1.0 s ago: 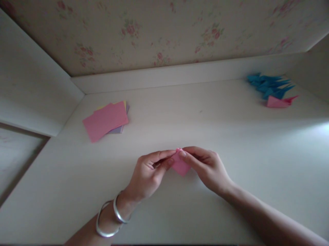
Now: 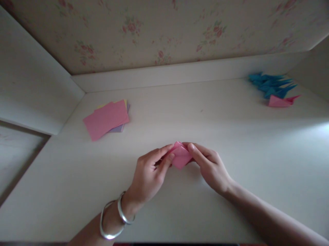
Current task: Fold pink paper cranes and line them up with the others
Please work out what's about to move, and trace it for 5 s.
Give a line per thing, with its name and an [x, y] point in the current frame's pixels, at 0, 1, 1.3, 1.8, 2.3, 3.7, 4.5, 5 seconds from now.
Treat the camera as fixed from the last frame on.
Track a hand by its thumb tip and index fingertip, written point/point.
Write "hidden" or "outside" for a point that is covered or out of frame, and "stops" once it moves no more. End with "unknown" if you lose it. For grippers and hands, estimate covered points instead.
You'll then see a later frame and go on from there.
pink folded origami paper: [180, 155] [179, 158] [179, 158] [178, 161] [180, 161] [178, 160] [177, 162] [185, 160]
left hand: [173, 156]/[177, 145] [171, 158]/[178, 154] [174, 158]/[176, 158] [172, 156]/[174, 157] [173, 157]/[174, 155] [170, 159]/[179, 149] [171, 157]/[180, 149] [174, 169]/[184, 153]
right hand: [187, 145]/[178, 155] [185, 151]/[177, 146] [185, 150]/[178, 147] [185, 152]/[176, 148] [183, 153]/[178, 155] [180, 156]/[182, 153] [179, 154]/[179, 152] [184, 147]/[180, 150]

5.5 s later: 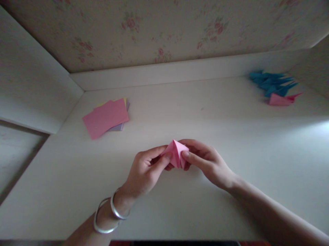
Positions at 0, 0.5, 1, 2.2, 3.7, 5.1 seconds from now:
pink folded origami paper: [176, 154] [178, 157] [180, 158] [184, 158] [178, 148] [178, 150]
left hand: [172, 155]/[178, 159] [176, 157]/[183, 158] [179, 161]/[183, 155] [180, 170]/[183, 161] [174, 152]/[174, 149] [174, 159]/[173, 163]
right hand: [184, 151]/[175, 152] [181, 155]/[179, 160] [182, 155]/[183, 161] [185, 153]/[181, 147] stops

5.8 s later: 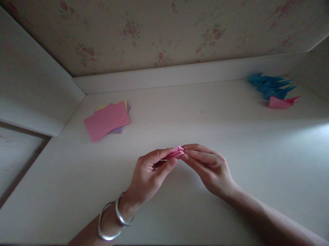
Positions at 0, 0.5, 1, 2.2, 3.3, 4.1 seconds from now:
pink folded origami paper: [176, 154] [177, 155] [176, 156] [178, 161] [175, 154] [173, 154]
left hand: [176, 161]/[181, 151] [175, 159]/[177, 155] [176, 160]/[177, 154] [178, 157]/[179, 151] [174, 162]/[178, 147] [172, 162]/[175, 145]
right hand: [183, 158]/[176, 155] [182, 159]/[177, 151] [181, 155]/[178, 153] [178, 154]/[180, 145] [177, 163]/[176, 154] [183, 161]/[177, 155]

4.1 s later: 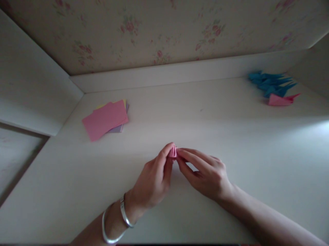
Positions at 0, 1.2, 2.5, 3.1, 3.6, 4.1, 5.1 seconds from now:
pink folded origami paper: [173, 152] [174, 159] [173, 161] [173, 166] [173, 167] [175, 161] [171, 156]
left hand: [171, 161]/[174, 143] [177, 159]/[174, 148] [174, 154]/[176, 158] [175, 155]/[178, 160] [175, 156]/[179, 162] [172, 154]/[173, 152] [177, 158]/[176, 158]
right hand: [182, 160]/[176, 153] [186, 159]/[178, 159] [184, 160]/[176, 159] [185, 164]/[174, 168] [184, 165]/[173, 169] [180, 162]/[172, 158] [184, 162]/[177, 158]

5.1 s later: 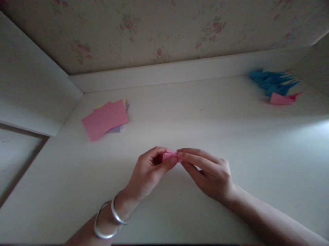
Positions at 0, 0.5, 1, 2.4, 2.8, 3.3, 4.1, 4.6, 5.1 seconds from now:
pink folded origami paper: [171, 156] [172, 157] [173, 158] [176, 156] [175, 152] [175, 142] stops
left hand: [178, 158]/[176, 158] [174, 155]/[175, 163] [171, 154]/[175, 158] [171, 155]/[178, 153] [165, 151]/[170, 149] [155, 141]/[156, 142] [161, 144]/[161, 144] [163, 148]/[164, 142] [162, 146]/[161, 138]
right hand: [184, 162]/[177, 158] [180, 160]/[175, 158] [178, 159]/[174, 158] [181, 157]/[176, 154] [188, 151]/[184, 152] [195, 141]/[191, 142] [189, 139]/[185, 137] [189, 143]/[187, 136] [190, 143]/[188, 135]

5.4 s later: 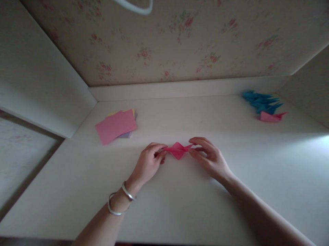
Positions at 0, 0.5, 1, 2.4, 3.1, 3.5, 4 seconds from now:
pink folded origami paper: [178, 150] [179, 152] [179, 152] [179, 155] [188, 159] [191, 165] [199, 166]
left hand: [166, 151]/[168, 148] [165, 147]/[166, 149] [165, 147]/[166, 147] [166, 148]/[167, 150] [173, 153]/[173, 156] [179, 161]/[180, 164] [183, 167]/[185, 167]
right hand: [190, 149]/[188, 144] [193, 148]/[191, 144] [192, 148]/[190, 142] [195, 148]/[191, 145] [208, 156]/[200, 153] [207, 159]/[200, 152] [215, 160]/[213, 169]

